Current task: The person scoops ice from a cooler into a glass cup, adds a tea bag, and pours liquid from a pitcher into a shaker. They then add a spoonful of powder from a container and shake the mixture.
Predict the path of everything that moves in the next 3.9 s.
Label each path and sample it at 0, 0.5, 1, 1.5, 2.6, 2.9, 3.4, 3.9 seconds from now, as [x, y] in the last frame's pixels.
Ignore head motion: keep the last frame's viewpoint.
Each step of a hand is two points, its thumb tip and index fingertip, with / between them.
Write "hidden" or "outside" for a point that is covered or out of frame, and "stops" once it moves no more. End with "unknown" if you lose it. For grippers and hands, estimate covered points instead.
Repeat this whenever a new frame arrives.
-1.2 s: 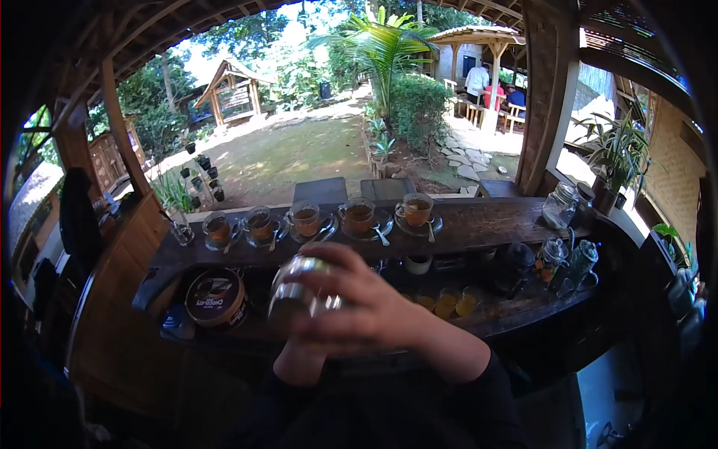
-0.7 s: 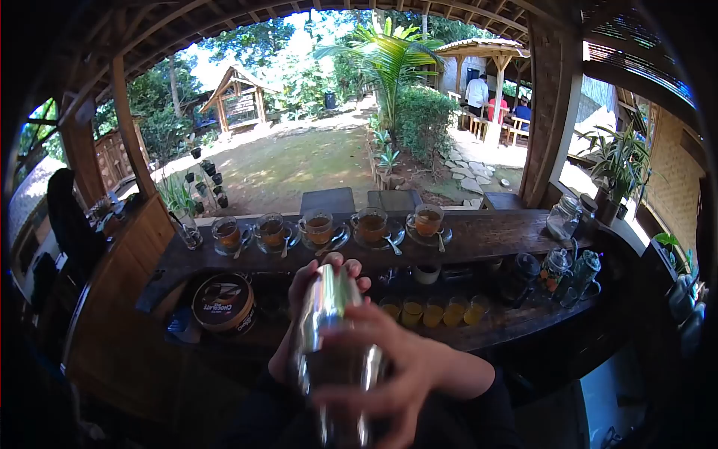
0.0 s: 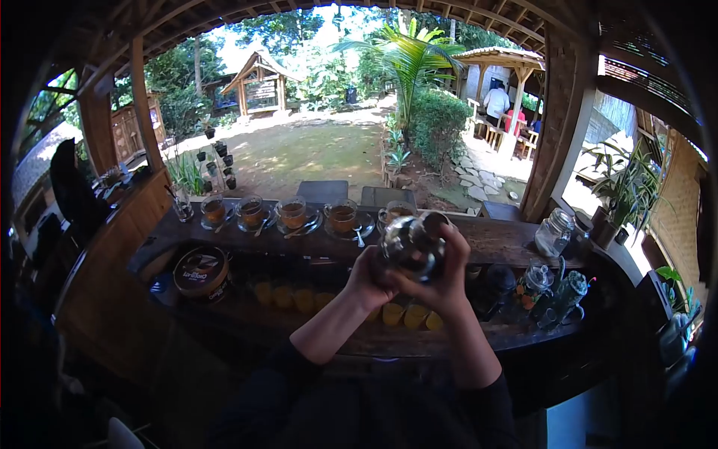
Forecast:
stainless steel cocktail shaker: [411, 247] [550, 295] [565, 356] [549, 305] [546, 364] [581, 315] [594, 352] [549, 335]
left hand: [376, 239]/[403, 236] [501, 261]/[517, 266] [560, 269]/[572, 280] [521, 248]/[538, 262] [554, 277]/[570, 292] [552, 278]/[562, 290] [595, 286]/[600, 292] [533, 254]/[551, 261]
right hand: [397, 289]/[427, 236] [538, 337]/[587, 289] [554, 370]/[614, 336] [532, 331]/[594, 323] [516, 402]/[579, 360] [563, 334]/[617, 322] [565, 364]/[624, 350] [538, 368]/[578, 319]

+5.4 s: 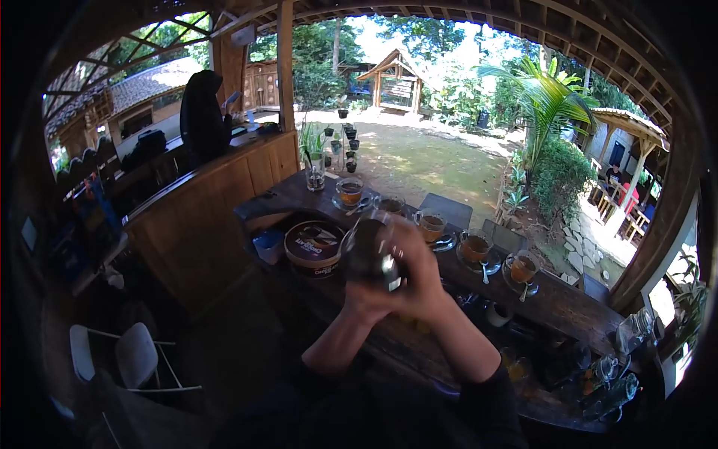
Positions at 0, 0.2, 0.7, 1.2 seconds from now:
stainless steel cocktail shaker: [372, 256] [374, 338] [440, 330] [424, 276]
left hand: [350, 251]/[374, 246] [365, 251]/[392, 247] [422, 275]/[446, 273] [407, 262]/[424, 256]
right hand: [353, 305]/[366, 257] [382, 400]/[376, 421] [440, 371]/[453, 361] [421, 325]/[432, 300]

